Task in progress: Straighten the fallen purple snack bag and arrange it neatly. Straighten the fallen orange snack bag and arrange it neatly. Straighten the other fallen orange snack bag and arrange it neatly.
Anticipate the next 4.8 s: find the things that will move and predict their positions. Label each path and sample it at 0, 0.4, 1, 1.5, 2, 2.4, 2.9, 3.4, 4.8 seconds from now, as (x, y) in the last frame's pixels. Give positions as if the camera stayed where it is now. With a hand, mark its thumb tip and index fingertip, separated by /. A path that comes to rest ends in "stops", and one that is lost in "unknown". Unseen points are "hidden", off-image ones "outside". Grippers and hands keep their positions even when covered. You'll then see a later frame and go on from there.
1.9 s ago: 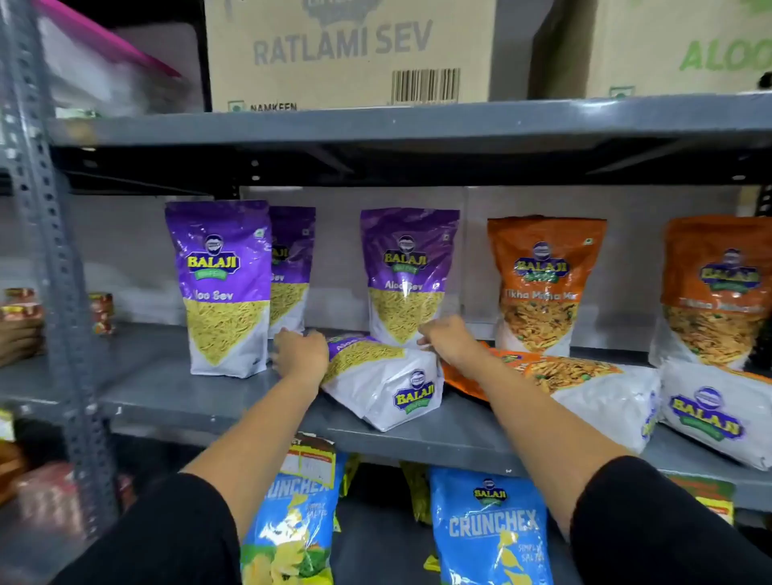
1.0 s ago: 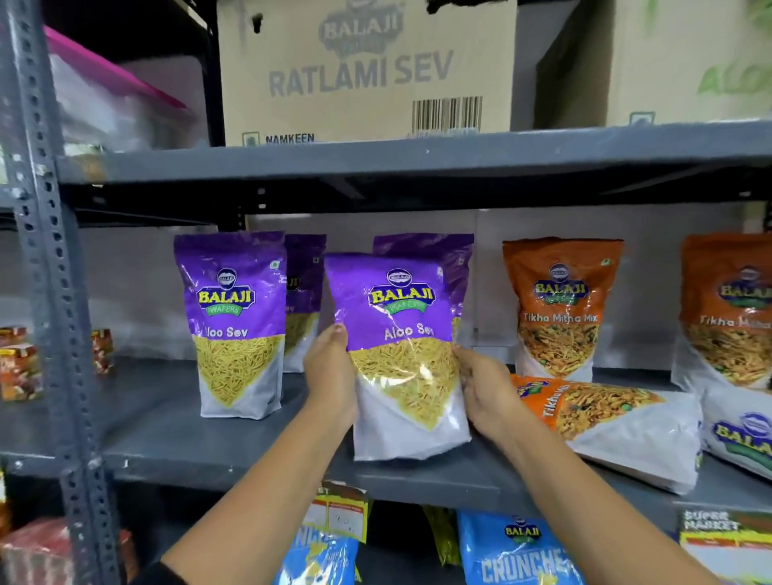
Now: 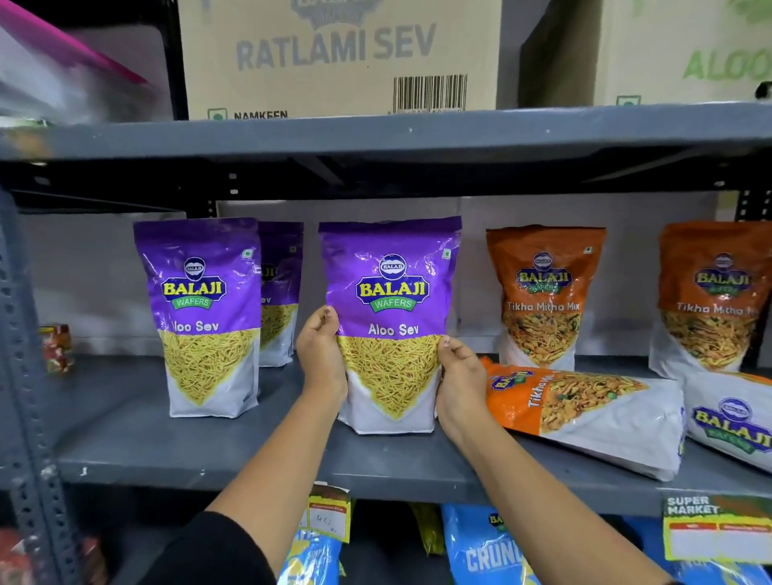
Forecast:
purple Balaji Aloo Sev snack bag: (390, 327) (368, 325) (358, 326) stops
orange Balaji Tikha Mitha Mix snack bag: (581, 410) (581, 410) (581, 410) (558, 397) (538, 306) (509, 320) (497, 327) stops
orange Balaji Tikha Mitha Mix snack bag: (732, 416) (732, 416) (732, 416) (732, 416) (732, 416) (732, 416) (732, 416) (768, 418) (702, 311)
left hand: (336, 309)/(345, 309) (316, 306)/(319, 302) (458, 379)/(463, 370) (509, 389)/(516, 384) (471, 269)/(481, 275) (448, 280)/(457, 286) (468, 316)/(437, 302) (704, 357)/(714, 366) (677, 274)/(682, 278)
right hand: (437, 343)/(431, 344) (408, 342)/(402, 341) (557, 354)/(572, 362) (564, 360)/(563, 367) (608, 290)/(586, 301) (570, 318)/(562, 327) (584, 336)/(579, 333) outside outside

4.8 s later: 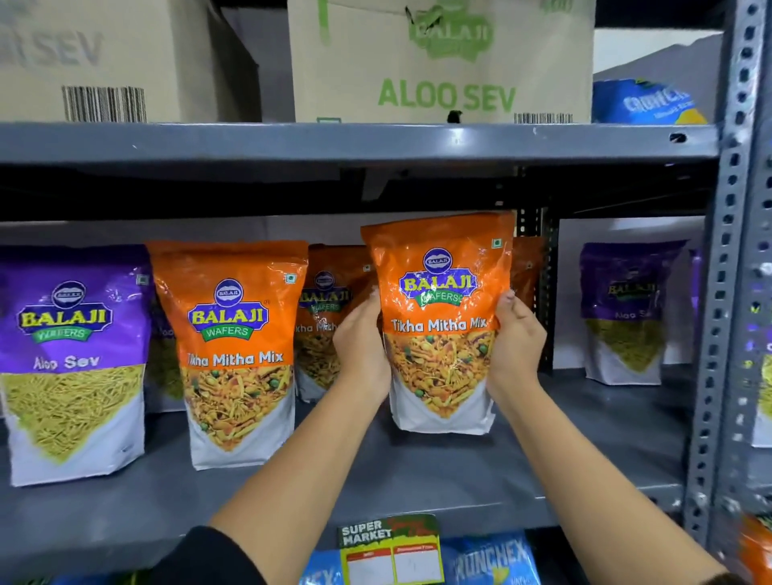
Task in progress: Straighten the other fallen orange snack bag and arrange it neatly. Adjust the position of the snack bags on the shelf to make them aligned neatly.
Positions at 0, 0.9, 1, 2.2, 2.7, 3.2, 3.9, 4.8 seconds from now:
purple Balaji Aloo Sev snack bag: (70, 363) (70, 363) (70, 363) (70, 363) (70, 363) (70, 363) (79, 360) (110, 357)
orange Balaji Tikha Mitha Mix snack bag: (234, 355) (234, 355) (234, 355) (253, 350) (313, 346) stops
orange Balaji Tikha Mitha Mix snack bag: (440, 323) (483, 344) (503, 343) (521, 345) stops
left hand: (385, 290)/(395, 293) (439, 372)/(468, 371) (461, 372)/(498, 372) (181, 375)/(232, 368) (259, 371)/(300, 372) outside (52, 386)/(116, 381) (62, 292)/(55, 287)
right hand: (502, 288)/(479, 293) (550, 380)/(516, 384) (560, 381)/(533, 377) (302, 367)/(296, 374) (365, 373)/(335, 379) (154, 387)/(169, 388) (173, 388)/(173, 390) (198, 316)/(198, 317)

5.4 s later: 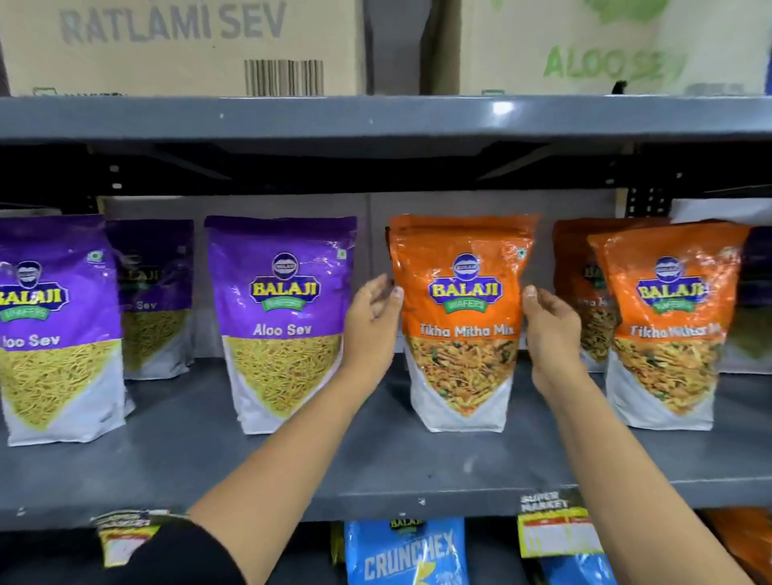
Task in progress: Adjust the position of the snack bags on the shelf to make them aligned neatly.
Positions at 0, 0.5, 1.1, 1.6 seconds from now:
orange Balaji Tikha Mitha Mix snack bag: (667, 326) (667, 326) (667, 326) (638, 326)
left hand: (397, 290)/(389, 277) (392, 277)/(389, 279) (607, 283)/(601, 270) (595, 236)/(607, 245)
right hand: (528, 290)/(518, 294) (537, 287)/(526, 291) (748, 328)/(743, 321) (713, 370)/(697, 363)

